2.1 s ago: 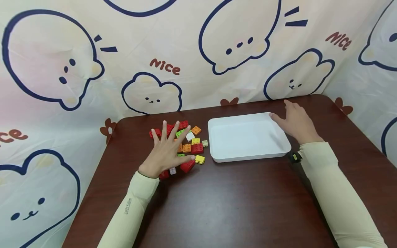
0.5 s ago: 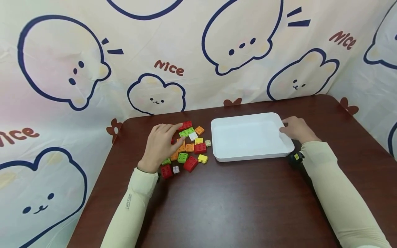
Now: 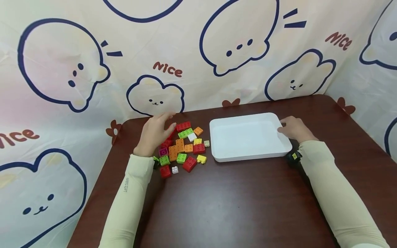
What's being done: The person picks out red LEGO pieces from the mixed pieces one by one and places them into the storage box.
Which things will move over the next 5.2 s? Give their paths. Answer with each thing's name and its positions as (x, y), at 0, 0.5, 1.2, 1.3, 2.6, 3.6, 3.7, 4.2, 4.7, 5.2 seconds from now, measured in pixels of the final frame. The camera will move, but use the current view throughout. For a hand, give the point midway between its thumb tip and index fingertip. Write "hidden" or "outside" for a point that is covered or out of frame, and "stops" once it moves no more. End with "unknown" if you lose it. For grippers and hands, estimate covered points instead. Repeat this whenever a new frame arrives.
long red LEGO brick: (184, 126) (184, 126) (186, 125) (187, 125) (189, 122) (214, 118) (216, 118) (221, 119) (225, 122) (226, 125)
left hand: (172, 120) (183, 116) (187, 125) (187, 125) (189, 124) (213, 121) (215, 121) (220, 122) (224, 126) (225, 128)

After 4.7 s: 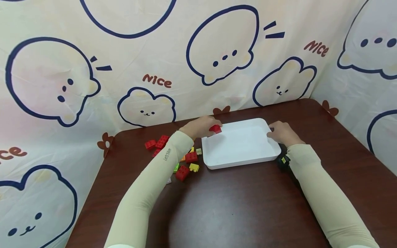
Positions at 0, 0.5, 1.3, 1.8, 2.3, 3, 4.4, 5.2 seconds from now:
long red LEGO brick: (215, 129) (216, 132) (218, 136) stops
left hand: (215, 132) (216, 135) (217, 137) (217, 137) (217, 136) (203, 126) (164, 133) (162, 140)

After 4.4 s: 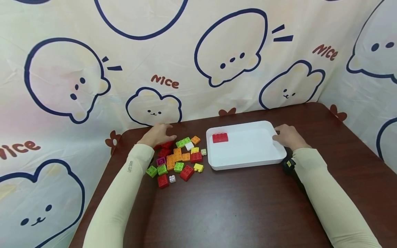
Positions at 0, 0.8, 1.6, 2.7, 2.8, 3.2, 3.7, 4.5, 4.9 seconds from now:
long red LEGO brick: (167, 144) (170, 139) (170, 139) (177, 132) (179, 131) (189, 127) (199, 125) (215, 125) (223, 125)
left hand: (170, 133) (168, 140) (169, 141) (176, 135) (178, 133) (188, 129) (199, 128) (214, 127) (222, 128)

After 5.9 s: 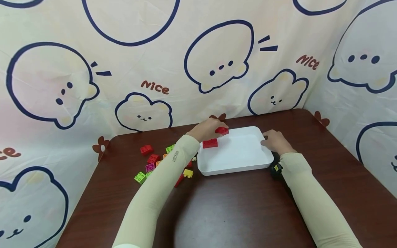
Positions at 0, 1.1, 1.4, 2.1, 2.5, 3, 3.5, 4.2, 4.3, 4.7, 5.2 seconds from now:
long red LEGO brick: (222, 131) (230, 137) (231, 139) stops
left hand: (221, 134) (228, 139) (228, 141) (228, 142) (228, 142) (226, 138) (217, 130) (196, 128) (191, 129) (178, 129) (162, 135)

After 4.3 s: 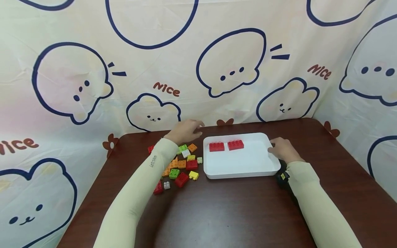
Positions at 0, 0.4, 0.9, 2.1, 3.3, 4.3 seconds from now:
red LEGO brick: (151, 149) (151, 149) (151, 149) (155, 147) (158, 145) (175, 137)
left hand: (199, 131) (186, 131) (170, 136) (156, 150) (157, 148) (175, 140)

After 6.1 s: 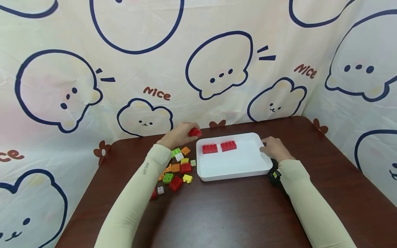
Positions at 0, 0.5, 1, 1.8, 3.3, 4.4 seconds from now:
red LEGO brick: (195, 132) (204, 132) (215, 132) (234, 132) (246, 141) (247, 144)
left hand: (195, 136) (204, 136) (215, 137) (232, 137) (243, 145) (244, 147)

